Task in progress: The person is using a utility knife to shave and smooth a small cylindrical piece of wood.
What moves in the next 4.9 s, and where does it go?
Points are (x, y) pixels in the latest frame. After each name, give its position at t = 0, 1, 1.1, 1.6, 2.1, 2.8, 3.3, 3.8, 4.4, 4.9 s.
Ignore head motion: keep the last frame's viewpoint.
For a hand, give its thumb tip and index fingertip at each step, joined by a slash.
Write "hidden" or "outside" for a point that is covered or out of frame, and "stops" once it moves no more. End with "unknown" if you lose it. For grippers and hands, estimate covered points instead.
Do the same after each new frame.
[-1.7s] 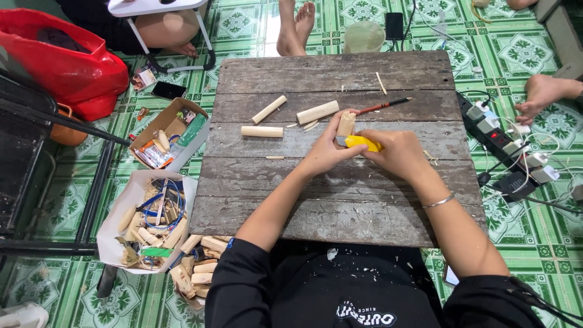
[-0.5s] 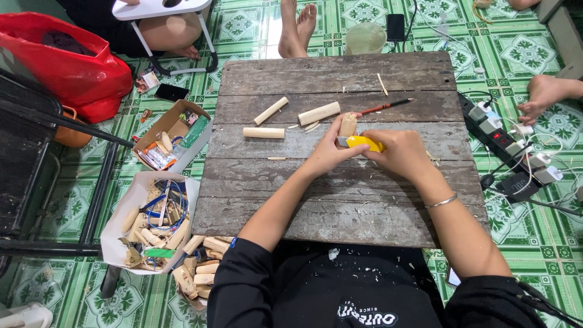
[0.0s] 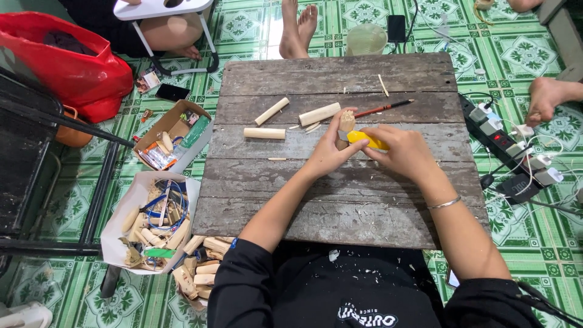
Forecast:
left hand: (368, 145)/(355, 110) (369, 142)/(357, 111) (368, 137)/(357, 114) (369, 142)/(356, 111) (368, 143)/(355, 112) (369, 142)/(358, 111) (367, 145)/(357, 114) (363, 132)/(354, 115) stops

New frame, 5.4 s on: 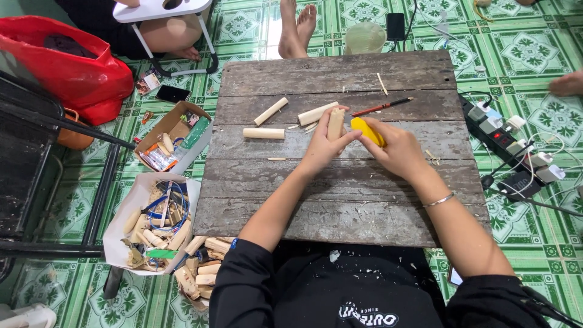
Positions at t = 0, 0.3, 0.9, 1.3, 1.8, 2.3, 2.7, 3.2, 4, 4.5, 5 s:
yellow utility knife: (367, 131) (365, 142) (368, 135) (368, 141) (369, 137) (369, 143) (369, 139) (361, 137) (364, 137) (361, 139) (364, 135)
left hand: (359, 134)/(347, 107) (363, 143)/(352, 106) (363, 137)/(353, 109) (362, 143)/(356, 115) (364, 141)/(356, 112) (364, 150)/(355, 112) (362, 142)/(351, 110) (353, 131)/(344, 105) (353, 131)/(348, 105) (351, 127)/(344, 103) (360, 141)/(347, 100)
right hand: (365, 141)/(365, 122) (362, 150)/(360, 134) (366, 144)/(364, 127) (368, 150)/(364, 133) (369, 147)/(365, 129) (367, 154)/(364, 137) (367, 149)/(365, 131) (351, 150)/(354, 112) (323, 251)/(292, 242) (359, 150)/(360, 131) (363, 145)/(360, 128)

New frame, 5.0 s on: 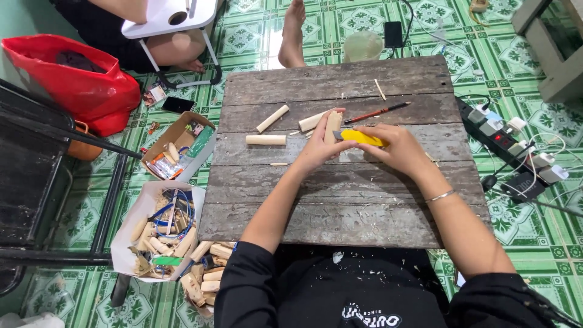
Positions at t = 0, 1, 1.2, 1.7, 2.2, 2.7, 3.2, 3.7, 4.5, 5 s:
yellow utility knife: (362, 138) (361, 137) (361, 138) (361, 140) (359, 138) (344, 137) (353, 137) (353, 130) (352, 131) (361, 135)
partly carved wooden cylinder: (332, 128) (332, 128) (331, 127) (332, 128) (331, 130) (314, 128) (326, 129) (325, 122) (325, 122) (334, 123)
left hand: (357, 144)/(344, 104) (355, 141)/(343, 111) (354, 141)/(342, 111) (354, 143)/(342, 106) (352, 134)/(345, 109) (330, 133)/(323, 109) (340, 132)/(335, 109) (341, 124)/(335, 102) (341, 125)/(336, 103) (349, 130)/(344, 106)
right hand: (360, 148)/(358, 131) (360, 148)/(356, 130) (359, 146)/(357, 129) (358, 150)/(356, 131) (356, 149)/(356, 131) (488, 269)/(487, 276) (473, 244)/(489, 234) (474, 247)/(488, 234) (463, 247)/(475, 233) (514, 243)/(519, 250)

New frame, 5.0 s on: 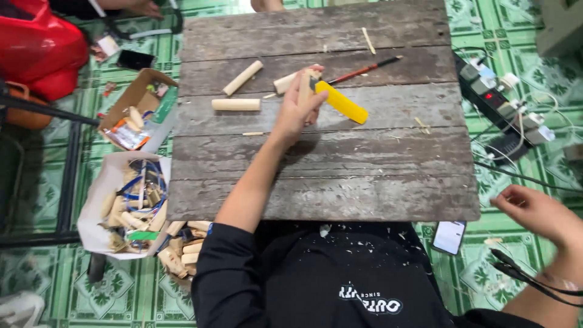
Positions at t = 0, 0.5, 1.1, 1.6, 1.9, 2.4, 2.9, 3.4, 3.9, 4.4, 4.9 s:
left hand: (325, 96)/(319, 67) (332, 97)/(320, 64) (328, 113)/(311, 60) (330, 117)/(321, 63) (332, 107)/(320, 62) (336, 114)/(323, 64) (332, 111)/(325, 90) (333, 108)/(318, 78) (331, 106)/(321, 73) (339, 114)/(325, 68) (329, 95)/(318, 67)
right hand: (497, 203)/(502, 209) (338, 113)/(338, 86) (335, 117)/(331, 99) (336, 118)/(328, 97) (336, 111)/(329, 87) (336, 116)/(327, 95) (337, 115)/(329, 92) (333, 122)/(328, 104) (336, 113)/(331, 91) (336, 118)/(332, 97) (334, 110)/(333, 85)

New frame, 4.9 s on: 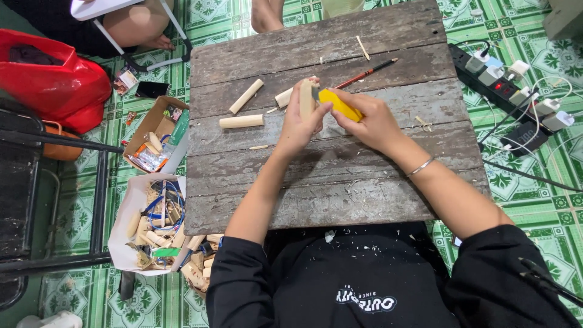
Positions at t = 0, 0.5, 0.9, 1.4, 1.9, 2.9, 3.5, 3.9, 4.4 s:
yellow utility knife: (340, 105) (314, 111) (314, 109) (327, 100) (332, 99) (332, 106) stops
partly carved wooden cylinder: (307, 100) (281, 100) (284, 100) (300, 91) (306, 89) (306, 97) stops
left hand: (329, 102)/(316, 76) (301, 104)/(288, 79) (302, 106)/(302, 87) (318, 96)/(316, 76) (322, 94)/(322, 77) (322, 102)/(321, 86) stops
right hand: (335, 116)/(333, 92) (372, 196)/(368, 187) (494, 230)/(497, 223) (473, 226)/(495, 205) (472, 228)/(493, 206) (478, 235)/(492, 213) (491, 235)/(493, 213) (490, 234)/(497, 217) (488, 237)/(504, 218)

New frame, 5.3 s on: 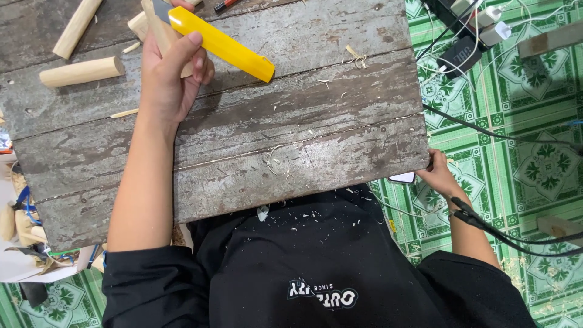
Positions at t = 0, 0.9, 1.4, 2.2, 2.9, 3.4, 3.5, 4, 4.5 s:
partly carved wooden cylinder: (165, 34) (167, 35) (167, 36) (170, 37) (171, 37) (171, 37) (171, 37) (172, 36) (175, 40)
left hand: (197, 39)/(190, 7) (198, 41)/(190, 11) (199, 42)/(191, 11) (201, 42)/(195, 11) (201, 41)/(197, 12) (200, 40)/(198, 11) (200, 40)/(197, 11) (199, 40)/(198, 11) (203, 41)/(197, 28)

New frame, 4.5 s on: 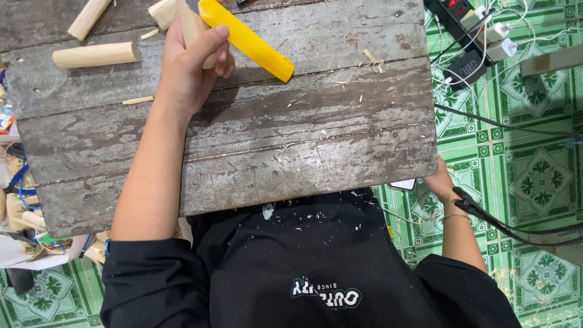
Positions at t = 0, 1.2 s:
yellow utility knife: (243, 38) (222, 34)
partly carved wooden cylinder: (194, 27) (163, 17)
left hand: (222, 30)/(217, 17) (197, 30)/outside
right hand: (417, 170)/(424, 157) (468, 134)/(477, 93)

